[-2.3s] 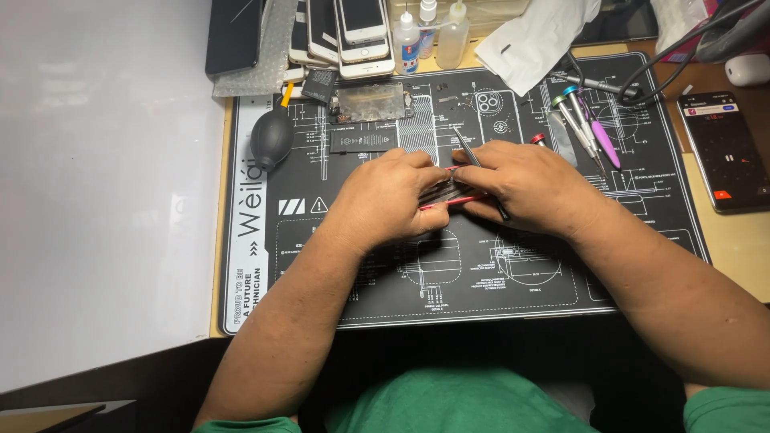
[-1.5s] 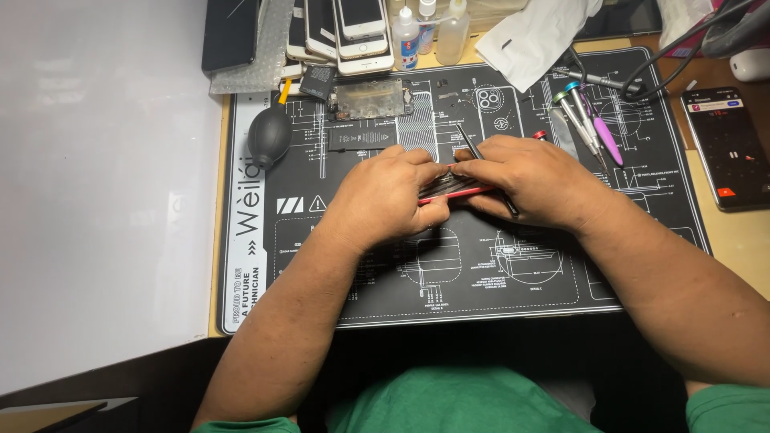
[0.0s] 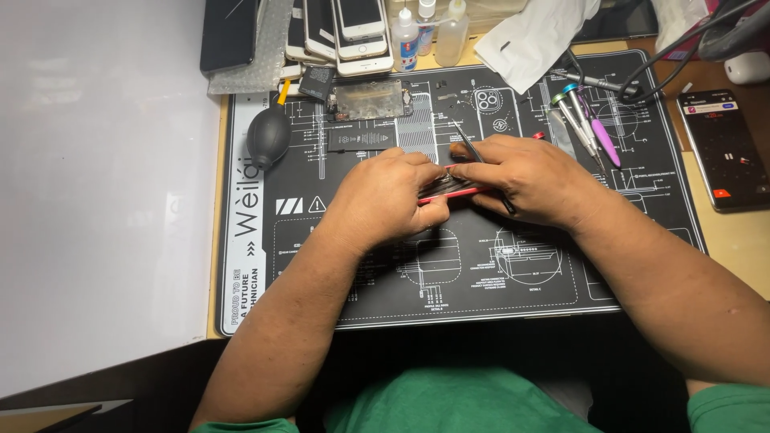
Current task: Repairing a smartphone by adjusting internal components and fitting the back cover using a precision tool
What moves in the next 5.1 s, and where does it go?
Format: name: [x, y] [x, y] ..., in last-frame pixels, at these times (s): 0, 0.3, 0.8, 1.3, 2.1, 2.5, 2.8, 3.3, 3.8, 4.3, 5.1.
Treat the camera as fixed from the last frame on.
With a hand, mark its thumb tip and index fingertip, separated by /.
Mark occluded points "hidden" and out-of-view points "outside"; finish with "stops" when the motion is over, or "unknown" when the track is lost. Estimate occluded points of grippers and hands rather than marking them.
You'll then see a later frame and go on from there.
opened red smartphone housing: [449, 185] [450, 186] [452, 185] [450, 187] [448, 186] [446, 187] [445, 183] [483, 189] [477, 207] [473, 215] [469, 222]
black precision tweezers: [485, 168] [485, 167] [490, 165] [488, 167] [483, 169] [478, 173] [488, 173] [537, 161] [532, 177] [526, 184] [520, 206]
left hand: [449, 203]/[438, 180] [450, 204]/[438, 181] [453, 203]/[440, 182] [453, 203]/[440, 180] [449, 205]/[437, 181] [447, 210]/[437, 183] [425, 220]/[434, 178] [449, 182]/[476, 170] [421, 207]/[472, 188] [427, 206]/[459, 197] [434, 207]/[455, 203]
right hand: [474, 198]/[459, 175] [475, 199]/[460, 173] [477, 198]/[467, 175] [475, 201]/[461, 177] [473, 201]/[459, 178] [472, 202]/[450, 180] [472, 194]/[461, 176] [487, 207]/[487, 171] [489, 214]/[490, 199] [486, 213]/[487, 202] [493, 218]/[483, 221]

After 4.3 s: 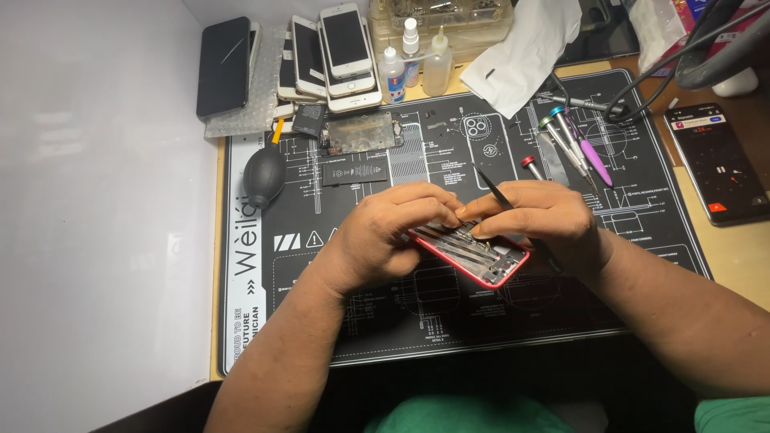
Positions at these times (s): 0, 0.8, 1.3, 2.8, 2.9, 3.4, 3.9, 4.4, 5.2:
opened red smartphone housing: [467, 249] [463, 256] [464, 247] [458, 243] [457, 243] [461, 237] [457, 204] [438, 203] [424, 203]
black precision tweezers: [516, 218] [511, 240] [522, 220] [508, 213] [507, 213] [514, 204] [524, 205] [490, 208] [513, 182]
left hand: [422, 240]/[452, 232] [429, 240]/[449, 238] [431, 232]/[450, 229] [445, 224]/[439, 227] [443, 222]/[437, 227] [440, 214]/[442, 224] [401, 189]/[412, 137] [444, 188]/[435, 156] [440, 194]/[435, 171]
right hand: [479, 248]/[479, 236] [485, 254]/[477, 255] [485, 254]/[486, 240] [462, 247]/[478, 235] [461, 249]/[477, 236] [472, 235]/[473, 227] [492, 219]/[479, 213] [463, 211]/[458, 208] [474, 191]/[467, 172]

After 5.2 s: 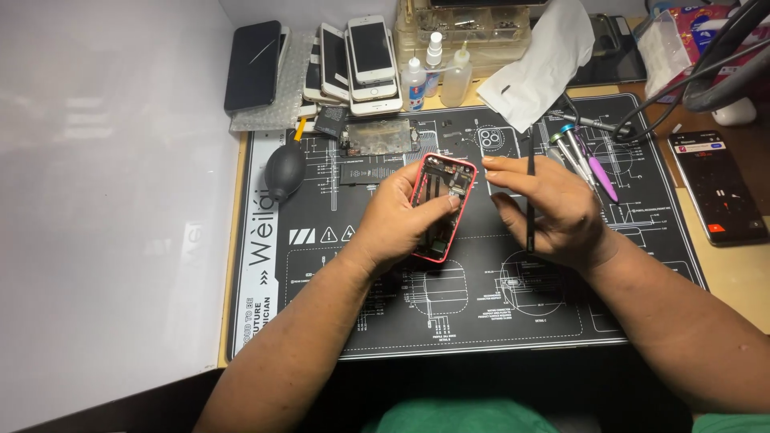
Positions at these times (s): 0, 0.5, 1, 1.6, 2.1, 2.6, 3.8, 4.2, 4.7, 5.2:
opened red smartphone housing: [440, 207] [445, 224] [447, 236] [457, 223] stops
black precision tweezers: [531, 190] [516, 201] [517, 207] [519, 210] [522, 211] stops
left hand: [457, 199]/[453, 177] [456, 204]/[464, 194] [454, 210]/[462, 204] [460, 204]/[456, 203] [458, 203]/[458, 204] [461, 202]/[461, 202] [459, 203]/[466, 199] stops
right hand: [492, 197]/[486, 178] [487, 203]/[476, 204] [489, 209]/[477, 204] [480, 201]/[481, 181] stops

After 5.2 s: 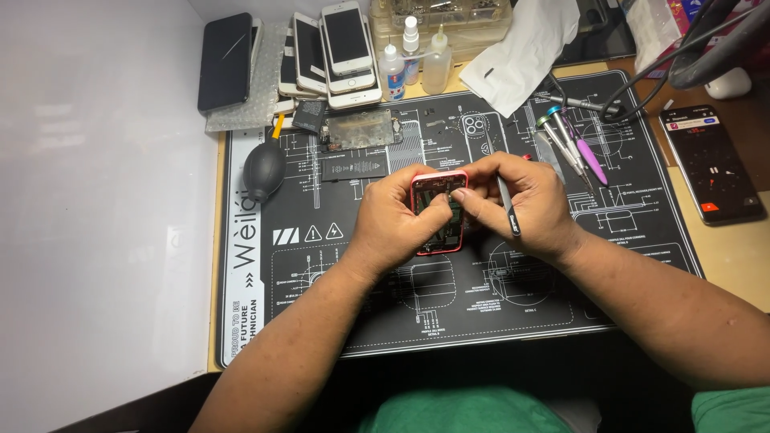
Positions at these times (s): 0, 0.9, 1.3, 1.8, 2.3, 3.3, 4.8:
opened red smartphone housing: [438, 213] [438, 212] [439, 212] [439, 213] [438, 213] [443, 214] [398, 197]
black precision tweezers: [508, 204] [507, 205] [507, 203] [506, 202] [507, 202] [508, 187] hidden
left hand: [446, 201]/[448, 190] [444, 199]/[448, 189] [444, 197]/[451, 187] [442, 198]/[448, 189] [441, 197]/[447, 191] [445, 191]/[452, 180] [392, 172]/[397, 171]
right hand: [464, 194]/[464, 177] [465, 192]/[465, 176] [468, 190]/[466, 174] [467, 191]/[467, 175] [466, 191]/[466, 175] [462, 187]/[462, 160] [550, 130]/[548, 132]

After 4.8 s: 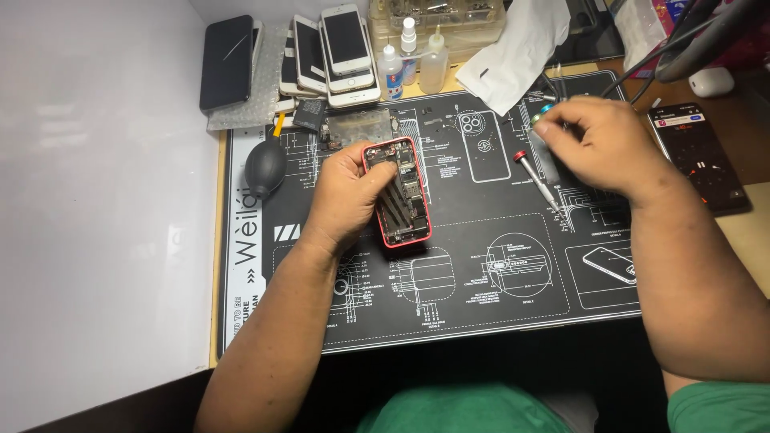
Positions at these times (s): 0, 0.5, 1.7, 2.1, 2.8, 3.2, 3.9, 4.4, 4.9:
opened red smartphone housing: [397, 192] [405, 201] [431, 203] [432, 214] [462, 220] stops
red-capped precision screwdriver: [537, 179] [541, 180] [540, 117] [539, 118] [541, 124] [542, 126] [530, 133] [515, 138] [512, 143]
left hand: [392, 168]/[396, 166] [400, 178]/[408, 179] [421, 206]/[423, 160] [428, 255]/[420, 176] [423, 242]/[432, 157] [399, 217]/[411, 163] [320, 124]/[316, 141] [416, 117]/[413, 118] [420, 112]/[417, 111]
right hand: [543, 128]/[541, 130] [525, 177]/[548, 175] [517, 140]/[519, 123] [517, 140]/[520, 120] [533, 117]/[523, 135] [536, 123]/[525, 142] [518, 144]/[537, 157] [508, 150]/[517, 154] [505, 154]/[511, 160]

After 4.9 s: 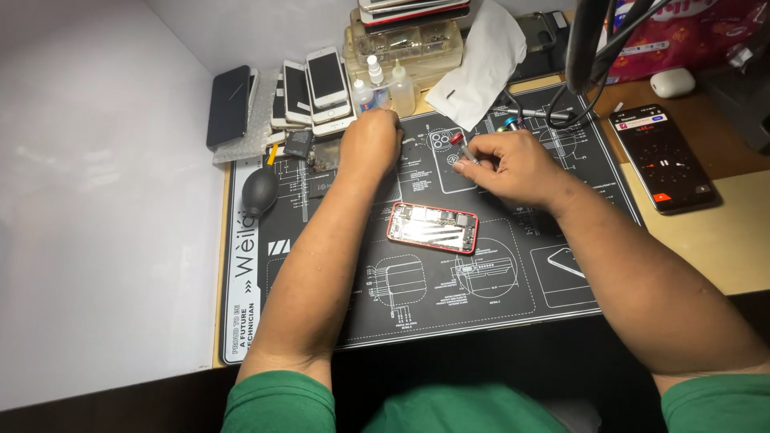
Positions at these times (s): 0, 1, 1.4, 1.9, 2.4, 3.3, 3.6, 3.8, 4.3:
red-capped precision screwdriver: [467, 154] [449, 166] [431, 235] [423, 231] [406, 222] [408, 228] [418, 219] [424, 218] [417, 221]
left hand: [394, 132]/[392, 131] [393, 204]/[398, 205] [404, 209]/[408, 213] [395, 224]/[400, 224] [399, 272]/[394, 239] stops
right hand: [463, 164]/[471, 169] [445, 175]/[449, 181] [427, 213]/[413, 214] [417, 212]/[409, 211] [409, 214]/[408, 212] [416, 226]/[399, 215] [423, 219]/[404, 213] [435, 215]/[410, 210] [422, 219]/[403, 212]

